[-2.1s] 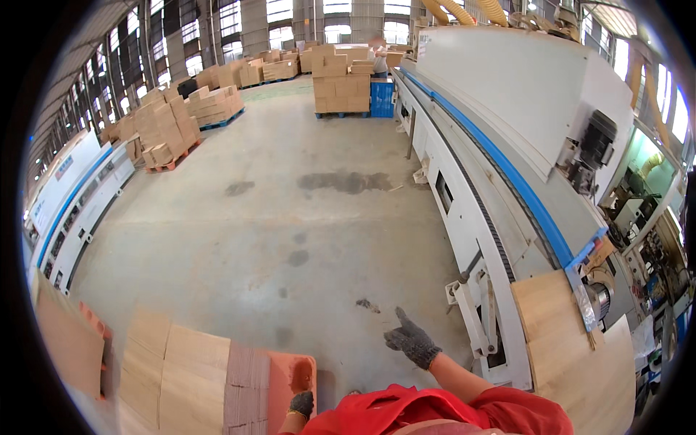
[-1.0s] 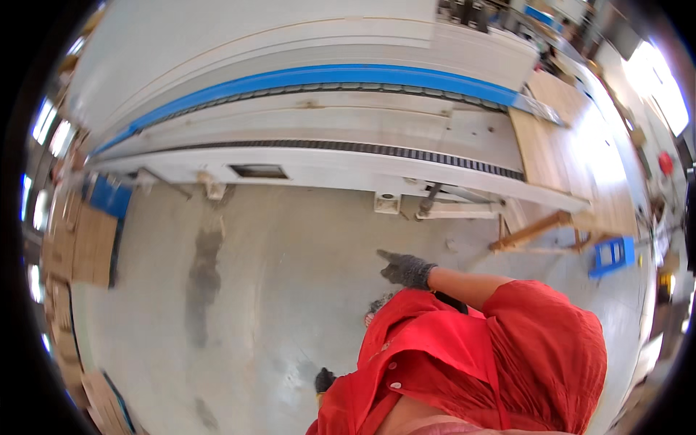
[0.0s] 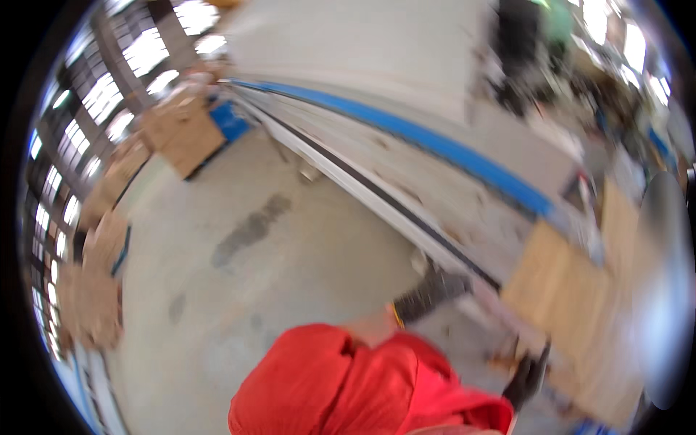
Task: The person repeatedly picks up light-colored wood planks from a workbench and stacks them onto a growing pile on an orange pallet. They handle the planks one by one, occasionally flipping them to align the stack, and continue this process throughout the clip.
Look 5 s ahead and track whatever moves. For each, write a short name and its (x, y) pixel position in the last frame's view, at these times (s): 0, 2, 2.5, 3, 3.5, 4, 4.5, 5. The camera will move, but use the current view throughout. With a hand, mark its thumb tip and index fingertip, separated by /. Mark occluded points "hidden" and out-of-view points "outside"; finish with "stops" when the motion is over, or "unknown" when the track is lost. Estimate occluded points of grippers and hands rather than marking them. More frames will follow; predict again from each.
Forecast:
stack of light wood planks: (555, 285) (592, 314) (613, 331) (612, 350) (602, 373) (604, 369) (619, 353) (630, 347)
left hand: (453, 276)/(463, 262) (585, 312)/(572, 294) (611, 368)/(602, 355) (614, 337)/(605, 323) (585, 387)/(567, 386) (596, 364)/(570, 366) (612, 365)/(591, 360) (621, 371)/(613, 343)
right hand: (530, 352)/(548, 336) (593, 355)/(605, 338) (626, 338)/(631, 328) (631, 339)/(635, 330) (624, 358)/(626, 341) (637, 346)/(646, 325) (651, 338)/(652, 320) (645, 341)/(657, 316)

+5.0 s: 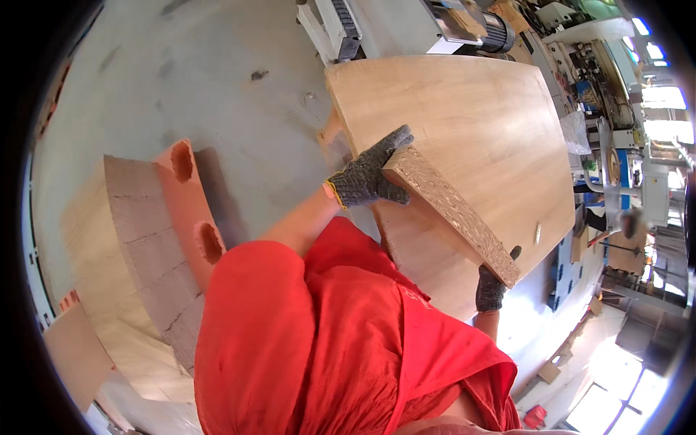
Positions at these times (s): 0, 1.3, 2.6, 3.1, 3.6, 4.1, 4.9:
stack of light wood planks: (448, 217) (313, 336) (251, 339) (248, 336) (254, 334) (250, 335) (245, 340)
left hand: (405, 202)/(405, 134) (271, 325)/(275, 321) (249, 354)/(257, 352) (247, 348)/(255, 344) (257, 357)/(263, 344) (259, 348)/(264, 339) (287, 380)/(294, 376)
right hand: (481, 262)/(513, 248) (379, 254)/(379, 230) (275, 326)/(277, 311) (276, 321)/(279, 307) (260, 295)/(270, 291) (269, 292)/(272, 296) (333, 294)/(335, 292)

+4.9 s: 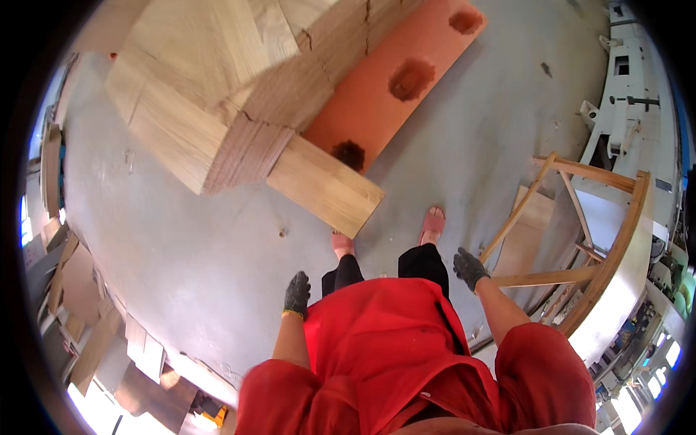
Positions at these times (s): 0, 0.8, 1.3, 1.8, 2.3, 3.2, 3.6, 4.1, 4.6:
small bunch of light wood planks: (234, 38) (234, 38) (234, 38) (234, 38) (234, 38) (321, 89) (378, 194) (324, 188) (325, 186)
left hand: (299, 271)/(303, 273) (293, 271)/(297, 272) (294, 257)/(296, 247) (304, 271)/(302, 258) (320, 350)/(318, 341) (307, 356)/(305, 345) (310, 354)/(311, 345) (298, 365)/(302, 363) (306, 350)/(305, 343)
right hand: (458, 254)/(451, 252) (479, 279)/(481, 268) (484, 273)/(483, 270) (479, 268)/(479, 262) (302, 82)/(306, 78) (396, 116)/(393, 110) (440, 215)/(440, 207) (365, 198)/(373, 194) (388, 235)/(387, 231)

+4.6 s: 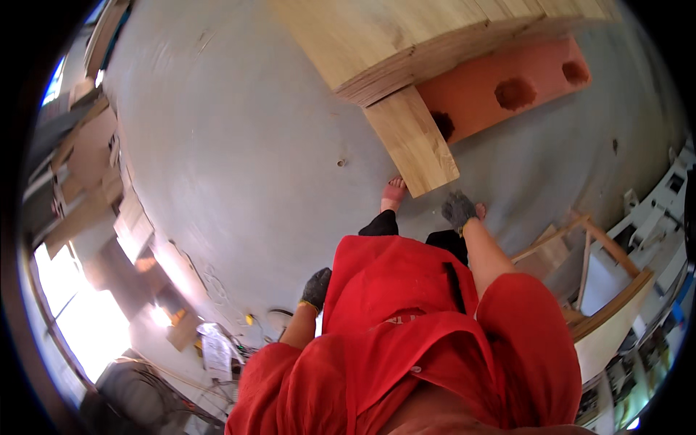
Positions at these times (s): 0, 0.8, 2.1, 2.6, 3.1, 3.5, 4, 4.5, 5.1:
left hand: (329, 276)/(328, 270) (340, 211)/(342, 204) (354, 189)/(353, 187) (404, 197)/(406, 188) (452, 204)/(456, 196) (464, 214)/(468, 207) (451, 207)/(454, 197) (466, 220)/(469, 211) (461, 205)/(463, 197)
right hand: (444, 206)/(443, 202) (499, 262)/(499, 264) (491, 299)/(501, 294) (557, 337)/(569, 344) (553, 340)/(561, 344) stops

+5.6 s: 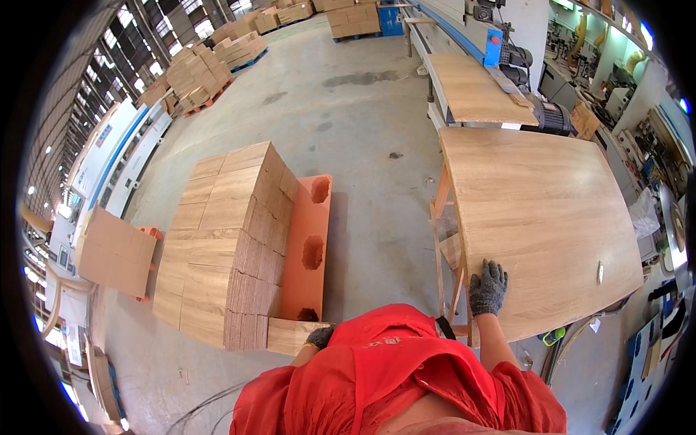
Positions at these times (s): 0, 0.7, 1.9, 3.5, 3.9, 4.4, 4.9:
right hand: (477, 277)/(487, 261) (476, 278)/(487, 263) (472, 277)/(486, 260) (464, 269)/(468, 252) stops

